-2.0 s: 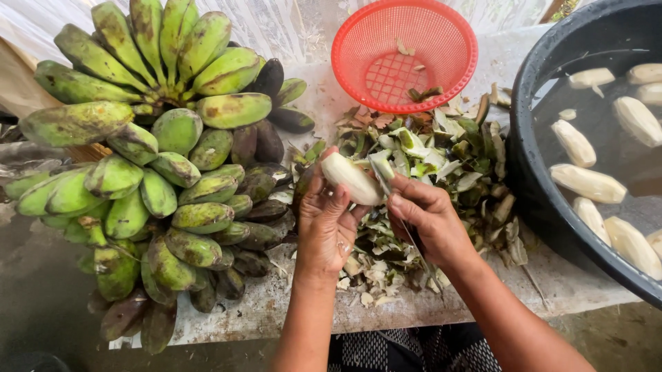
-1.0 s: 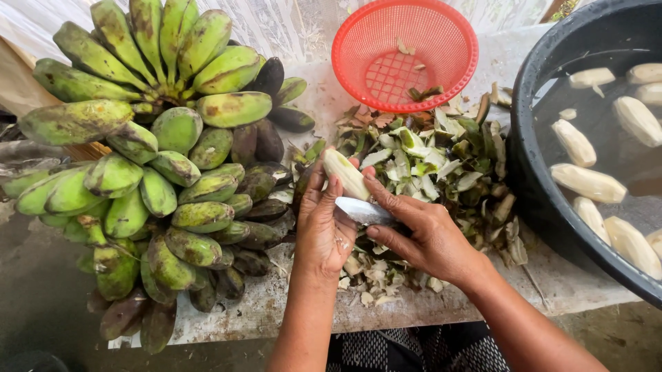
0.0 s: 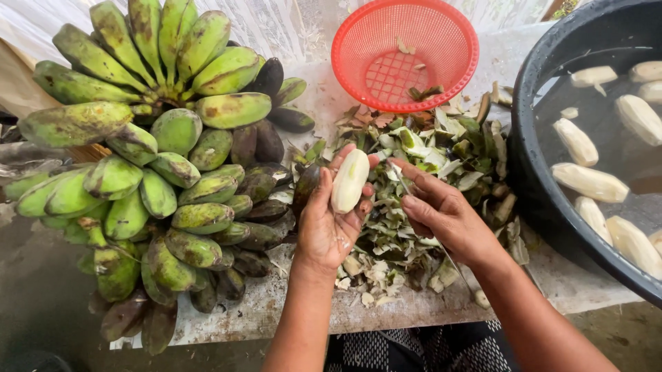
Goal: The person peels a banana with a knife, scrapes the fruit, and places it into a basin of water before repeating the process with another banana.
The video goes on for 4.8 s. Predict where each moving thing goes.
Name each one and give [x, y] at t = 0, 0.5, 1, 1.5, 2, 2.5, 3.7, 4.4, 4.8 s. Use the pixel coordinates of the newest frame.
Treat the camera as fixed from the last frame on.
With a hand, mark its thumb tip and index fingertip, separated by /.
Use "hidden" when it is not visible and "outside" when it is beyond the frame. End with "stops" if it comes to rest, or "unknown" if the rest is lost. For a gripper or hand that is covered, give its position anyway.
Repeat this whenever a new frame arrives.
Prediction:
metal knife: [418, 207] [400, 173] [378, 202] [400, 175] [399, 167] [373, 199] [386, 176] [399, 167] [394, 175]
left hand: [320, 168]/[350, 144] [342, 167]/[357, 150] [344, 166]/[355, 151] [352, 170]/[357, 156] [334, 164]/[355, 150] [338, 164]/[355, 151] [340, 165]/[361, 152] [343, 168]/[366, 147] [340, 172]/[364, 154]
right hand: [407, 202]/[391, 167] [393, 176]/[404, 182] [377, 208]/[376, 208] [397, 177]/[406, 194] [400, 173]/[407, 191] [376, 208]/[391, 206] [390, 184]/[404, 194] [400, 175]/[404, 193] [396, 183]/[399, 198]

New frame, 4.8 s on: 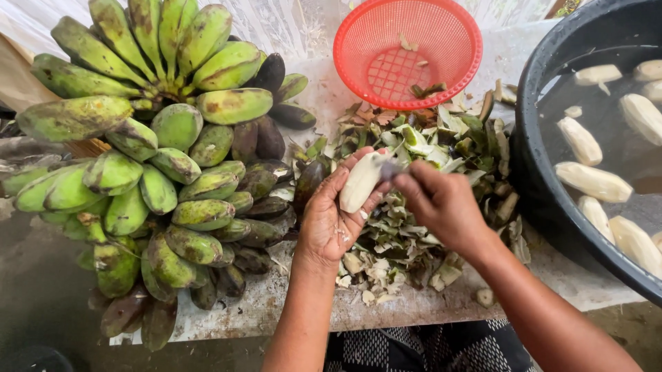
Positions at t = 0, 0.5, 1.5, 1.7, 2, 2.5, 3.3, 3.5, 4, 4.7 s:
metal knife: [395, 172] [383, 199] [397, 167] [375, 200] [393, 169] [367, 216] [367, 217] [374, 194] [369, 217] [372, 194]
right hand: [398, 180]/[401, 195] [391, 206]/[388, 213] [397, 172]/[409, 191] [375, 210]/[390, 216] [397, 177]/[404, 196] [365, 221]/[388, 224] [367, 225]/[386, 222] [378, 204]/[392, 204] [371, 227]/[394, 226] [376, 204]/[384, 208]

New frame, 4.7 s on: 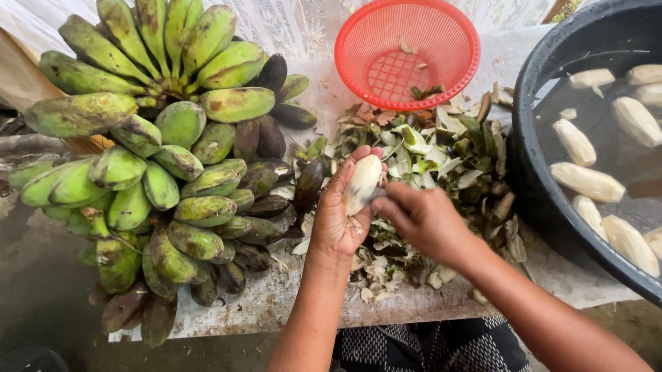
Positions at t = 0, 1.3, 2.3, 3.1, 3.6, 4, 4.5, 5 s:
metal knife: [372, 193] [390, 179] [389, 169] [391, 185] [380, 212] [375, 220] [377, 218] [373, 225]
left hand: [347, 164]/[365, 151] [347, 168]/[366, 156] [349, 171]/[362, 159] [352, 174]/[367, 164] [346, 173]/[368, 159] [356, 173]/[363, 154] [355, 171]/[364, 153] [359, 175]/[358, 156]
right hand: [375, 204]/[384, 208] [391, 189]/[404, 195] [392, 181]/[402, 196] [390, 195]/[409, 196] [382, 221]/[385, 204] [374, 228]/[392, 225] [379, 229]/[397, 225] [373, 237]/[393, 230]

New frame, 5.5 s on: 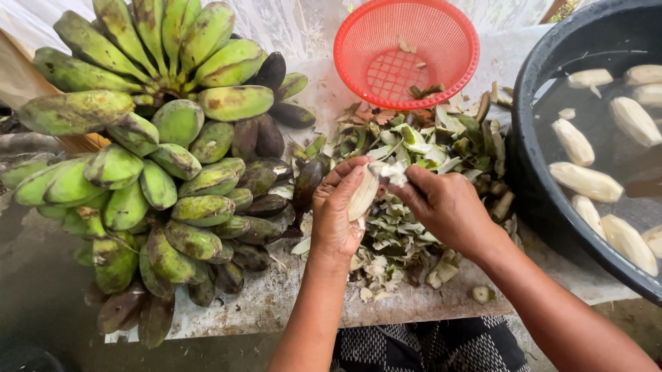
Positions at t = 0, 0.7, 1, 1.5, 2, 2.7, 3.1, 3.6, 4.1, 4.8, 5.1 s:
peeled banana: [363, 191] [362, 190] [365, 191] [358, 183] [362, 179] [375, 182] [370, 185] [372, 191] [374, 194] [379, 194] [381, 195]
metal knife: [397, 176] [374, 228] [388, 188] [395, 193] [380, 216] [428, 267] [409, 206] [428, 187] [436, 202] [407, 226] [410, 221]
left hand: [358, 171]/[360, 159] [357, 176]/[360, 159] [357, 176]/[360, 160] [345, 167]/[350, 153] [349, 163]/[347, 147] [401, 195]/[379, 155] [390, 197]/[362, 149] [386, 204]/[362, 149] [391, 208]/[347, 152] [395, 219]/[344, 155] [389, 222]/[343, 154]
right hand: [395, 188]/[414, 191] [376, 238]/[394, 235] [388, 200]/[404, 201] [396, 204]/[406, 211] [383, 220]/[397, 218] [409, 244]/[390, 227] [410, 227]/[410, 173] [422, 197]/[421, 155] [419, 190]/[411, 153] [398, 247]/[405, 166] [398, 242]/[406, 168]

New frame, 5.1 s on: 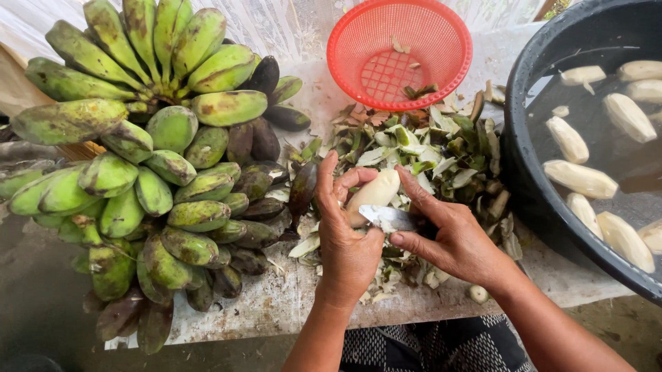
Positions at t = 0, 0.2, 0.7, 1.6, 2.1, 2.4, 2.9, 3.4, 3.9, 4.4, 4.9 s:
peeled banana: [373, 195] [372, 201] [374, 197] [366, 196] [368, 190] [376, 188] [364, 188] [373, 191] [371, 192] [433, 193] [516, 174]
metal knife: [403, 221] [410, 211] [405, 222] [433, 231] [399, 202] [387, 216] [398, 203] [394, 200] [387, 217] [473, 214] [544, 217]
left hand: [383, 222]/[335, 156] [391, 214]/[334, 158] [389, 219]/[334, 159] [374, 204]/[358, 176] [360, 202]/[330, 161] [367, 198]/[334, 160] [370, 205]/[313, 160] [372, 207]/[318, 161] [363, 206]/[318, 160] [377, 198]/[372, 182] [311, 205]/[293, 170]
right hand: [392, 242]/[399, 168] [401, 231]/[400, 171] [392, 242]/[397, 170] [424, 197]/[407, 204] [402, 208]/[408, 220] [388, 221]/[398, 230] [402, 210]/[406, 224] [398, 207]/[405, 219] [398, 225]/[398, 232] [452, 191]/[441, 174] [583, 153]/[534, 148]

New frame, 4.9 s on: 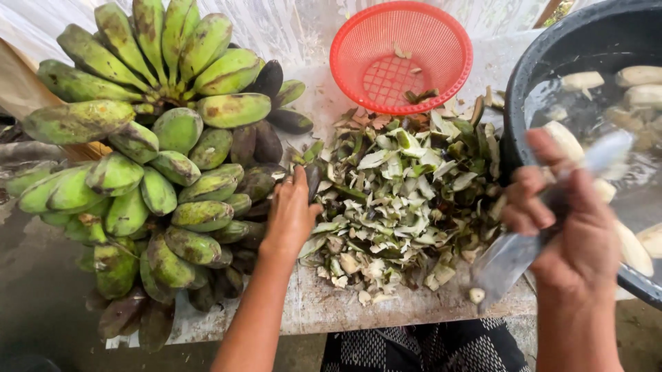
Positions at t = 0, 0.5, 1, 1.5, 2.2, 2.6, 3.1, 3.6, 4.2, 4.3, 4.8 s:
peeled banana: [521, 171] [660, 139] stops
metal knife: [548, 219] [508, 195] [416, 214] [414, 204] [405, 213] [427, 209] [439, 203] [393, 215] [414, 212] [415, 201] [468, 182]
dark unpeeled banana: [309, 180] [334, 174] [360, 175] [393, 189] [390, 197] [388, 199] [352, 183] [378, 191] [381, 198] [379, 198] [362, 189]
left hand: [317, 205]/[300, 170] [334, 186]/[327, 150] [359, 178]/[351, 167] [377, 203]/[368, 183] [399, 229]/[381, 185] [402, 210]/[387, 181] [345, 183]/[354, 172] [353, 198]/[371, 192] [371, 208]/[375, 189] [369, 205]/[374, 184] [335, 184]/[362, 174]
right hand: [586, 157]/[538, 151] [526, 170]/[491, 157] [412, 229]/[446, 157] [421, 223]/[412, 169] [413, 232]/[404, 216] [436, 181]/[404, 183] [441, 196]/[413, 165] [388, 235]/[392, 179] [410, 196]/[396, 183] [416, 194]/[398, 183] [480, 155]/[445, 126]

